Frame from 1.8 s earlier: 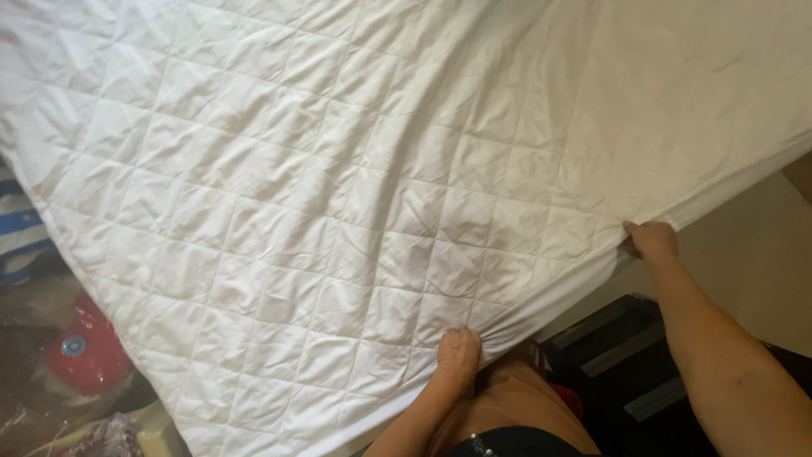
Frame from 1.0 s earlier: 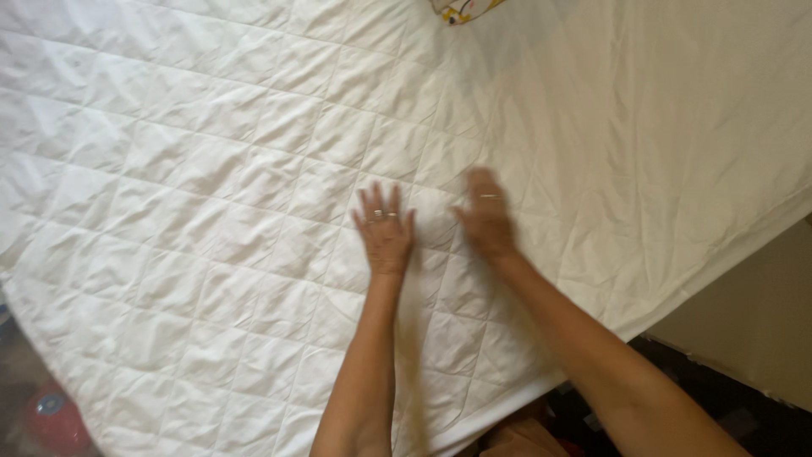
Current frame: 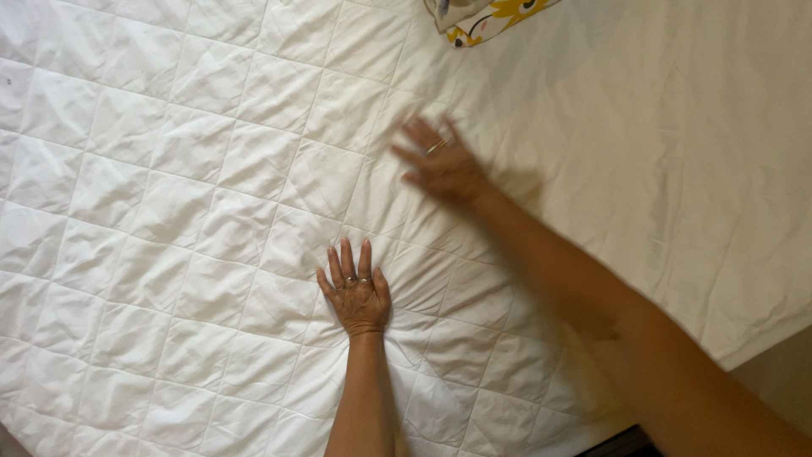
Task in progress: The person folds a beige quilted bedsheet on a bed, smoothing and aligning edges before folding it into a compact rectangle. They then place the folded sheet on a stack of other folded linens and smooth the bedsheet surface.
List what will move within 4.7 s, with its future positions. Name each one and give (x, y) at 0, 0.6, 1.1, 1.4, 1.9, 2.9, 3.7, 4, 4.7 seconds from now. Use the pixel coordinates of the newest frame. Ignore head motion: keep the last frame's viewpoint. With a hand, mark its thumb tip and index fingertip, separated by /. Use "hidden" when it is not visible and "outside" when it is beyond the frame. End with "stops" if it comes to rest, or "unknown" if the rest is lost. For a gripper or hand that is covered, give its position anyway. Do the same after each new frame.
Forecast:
white quilted bedsheet: (425, 209) (424, 212) (411, 205) (406, 199) (423, 173) (474, 116) (466, 125) (464, 126) (536, 121)
left hand: (377, 270)/(366, 242) (384, 264)/(373, 235) (380, 258)/(367, 229) (371, 257)/(358, 230) (519, 118)/(500, 87) (546, 68)/(537, 33) (548, 66)/(538, 32) (543, 69)/(532, 35) (554, 59)/(538, 31)
right hand: (418, 177)/(408, 145) (424, 167)/(431, 130) (558, 161)/(582, 134) (557, 164)/(582, 136) (567, 162)/(568, 123) outside outside outside (808, 62)/outside

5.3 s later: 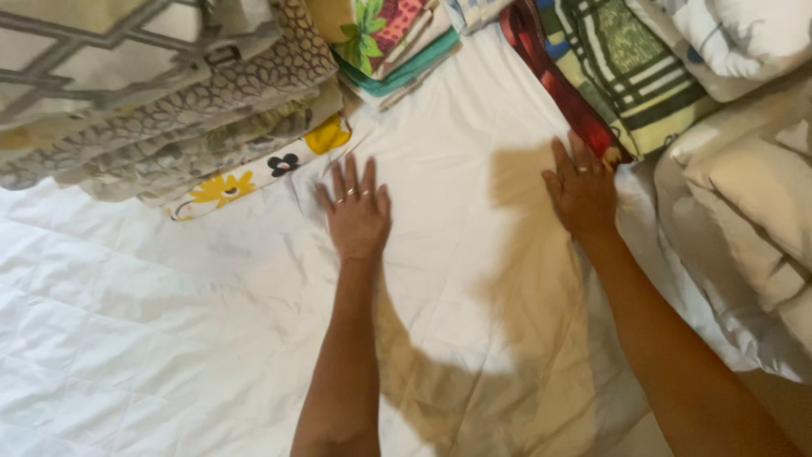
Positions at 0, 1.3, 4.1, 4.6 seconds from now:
white quilted bedsheet: (273, 317) (259, 309) (295, 234) (295, 234)
left hand: (382, 190)/(367, 161) (395, 259)/(366, 233) (424, 121)/(411, 88) (426, 125)/(413, 93)
right hand: (543, 175)/(555, 143) (562, 176)/(574, 144) unknown

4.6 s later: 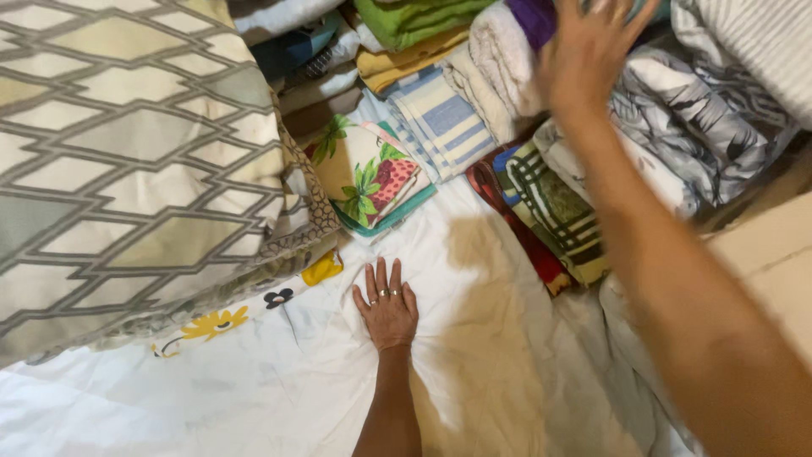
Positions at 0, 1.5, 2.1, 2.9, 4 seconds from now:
white quilted bedsheet: (285, 387) outside outside (198, 436) hidden
left hand: (405, 286)/(395, 261) (438, 401)/(425, 374) outside outside unknown

